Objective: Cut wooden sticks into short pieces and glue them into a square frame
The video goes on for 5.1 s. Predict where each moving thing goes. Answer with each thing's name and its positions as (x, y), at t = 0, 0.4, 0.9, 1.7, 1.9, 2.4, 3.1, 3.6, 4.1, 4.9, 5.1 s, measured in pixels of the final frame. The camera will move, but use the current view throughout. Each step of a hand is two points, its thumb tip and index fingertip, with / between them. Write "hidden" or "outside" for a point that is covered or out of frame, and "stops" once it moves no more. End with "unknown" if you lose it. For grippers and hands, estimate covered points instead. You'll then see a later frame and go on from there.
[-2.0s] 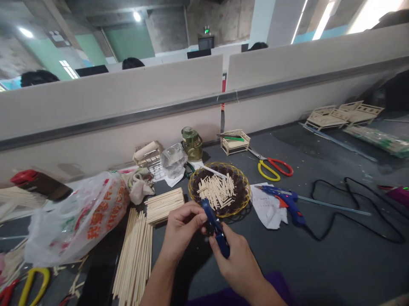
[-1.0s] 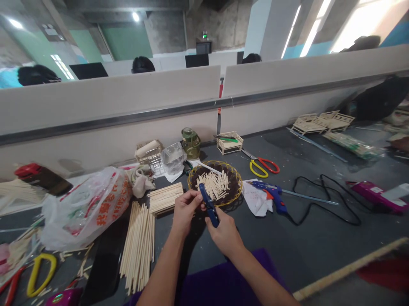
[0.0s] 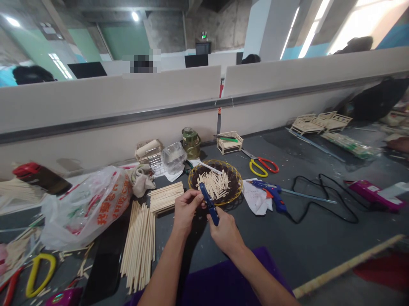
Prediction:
blue cutting pliers: (209, 204) (209, 204) (210, 204) (215, 210) (212, 211) (209, 212) (204, 217) stops
left hand: (204, 196)/(204, 198) (204, 195)/(204, 197) (205, 195)/(205, 196) (197, 194)/(197, 195) (197, 195)/(196, 196) (190, 193)/(187, 196) (190, 195)/(191, 183) (191, 196)/(191, 185) (198, 207)/(199, 191) (198, 207)/(198, 198) (199, 206)/(200, 193)
right hand: (210, 217)/(207, 215) (210, 216)/(206, 213) (211, 216)/(206, 214) (206, 218)/(203, 215) (205, 221)/(200, 218) (206, 228)/(197, 225) (203, 239)/(194, 237) (201, 240)/(192, 233) (202, 238)/(192, 228) stops

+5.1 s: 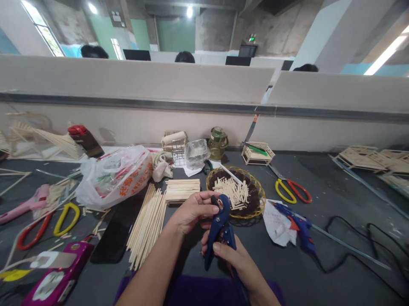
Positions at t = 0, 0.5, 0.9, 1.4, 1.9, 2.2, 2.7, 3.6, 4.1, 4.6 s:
blue cutting pliers: (222, 226) (221, 226) (220, 226) (220, 228) (219, 228) (221, 225) (219, 218) (223, 218) (238, 218) (219, 243)
left hand: (219, 210)/(221, 197) (219, 212)/(220, 200) (219, 213)/(221, 197) (220, 214)/(222, 196) (219, 215)/(221, 200) (218, 212)/(219, 198) (215, 211)/(218, 199) (216, 199)/(221, 193) (194, 185)/(208, 180) (178, 180)/(190, 172)
right hand: (215, 244)/(206, 232) (216, 245)/(207, 231) (213, 244)/(206, 241) (212, 245)/(206, 242) (212, 242)/(208, 241) (213, 238)/(214, 242) (211, 232)/(214, 241) (208, 229)/(212, 239) (223, 245)/(218, 227) (207, 256)/(209, 228)

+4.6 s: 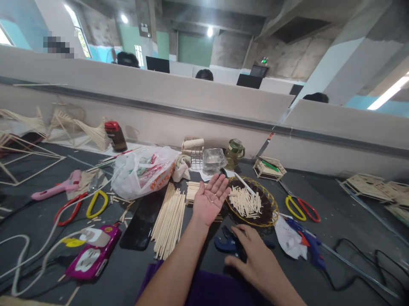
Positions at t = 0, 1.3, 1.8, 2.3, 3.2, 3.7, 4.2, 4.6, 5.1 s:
blue cutting pliers: (233, 246) (238, 247) (238, 247) (238, 247) (238, 247) (247, 230) (257, 210) (260, 182) (258, 187)
left hand: (204, 180)/(217, 175) (201, 177)/(213, 174) (205, 172)/(203, 160) (265, 207)/(259, 183) (226, 233)/(230, 210) (192, 201)/(187, 185) (190, 203)/(189, 186) (193, 203)/(194, 187) (192, 201)/(193, 187)
right hand: (229, 253)/(230, 228) (313, 173)/(300, 164) (296, 178)/(276, 158) (279, 186)/(243, 175) unknown

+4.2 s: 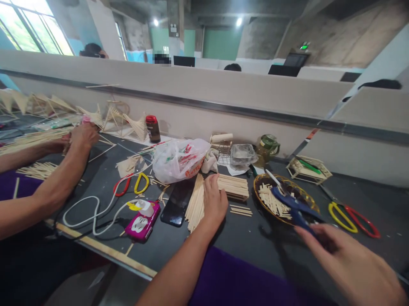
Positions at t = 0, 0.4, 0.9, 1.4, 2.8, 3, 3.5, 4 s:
blue cutting pliers: (295, 208) (297, 182) (293, 188) stops
purple cloth mat: (240, 282) (240, 282) (240, 282) (240, 282) (240, 282) (240, 282) (250, 301) (247, 301)
left hand: (221, 191)/(221, 176) (224, 192)/(226, 177) (223, 191)/(225, 177) (215, 177)/(218, 174) (243, 212)/(242, 213) (243, 213)/(241, 214) (242, 214)/(241, 209) (240, 216)/(242, 213)
right hand: (297, 224)/(306, 227) (294, 188)/(301, 193) (288, 195)/(294, 199) (296, 185)/(291, 186) (263, 266)/(252, 256) (261, 272)/(251, 262) (251, 282)/(246, 267) outside/(244, 276)

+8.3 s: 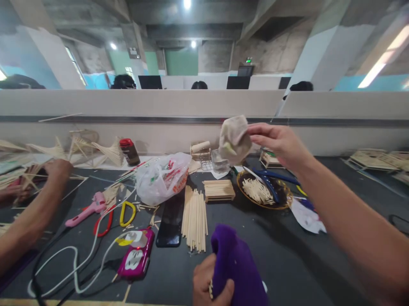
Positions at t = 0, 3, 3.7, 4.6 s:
purple cloth mat: (235, 268) (257, 281) (255, 274) (256, 277)
crumpled beige rag: (235, 139) (198, 157) stops
small bunch of short wooden sticks: (212, 290) (232, 228) (238, 269) (242, 206)
left hand: (233, 283)/(234, 282) (235, 236)/(234, 229) (236, 261)/(238, 258) (246, 198)/(246, 195)
right hand: (250, 139)/(243, 132) (311, 232)/(308, 229) (320, 264)/(312, 261) (386, 233)/(358, 212)

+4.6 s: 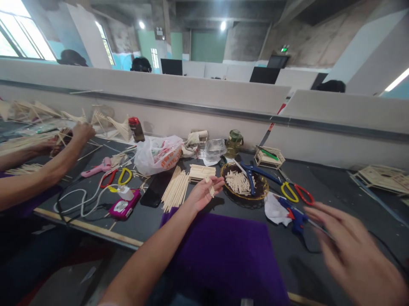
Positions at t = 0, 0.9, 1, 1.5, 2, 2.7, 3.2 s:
small bunch of short wooden sticks: (210, 187) (203, 181) (204, 181) (211, 183) hidden hidden hidden
left hand: (214, 181)/(216, 179) (208, 176)/(207, 177) (210, 178)/(209, 179) (218, 185)/(220, 184) (222, 193)/(221, 198) stops
right hand: (303, 220)/(293, 203) (217, 172)/(214, 173) (217, 173)/(214, 175) (220, 174)/(217, 175) (216, 187)/(214, 186) (216, 186)/(217, 187) (217, 185)/(218, 186)

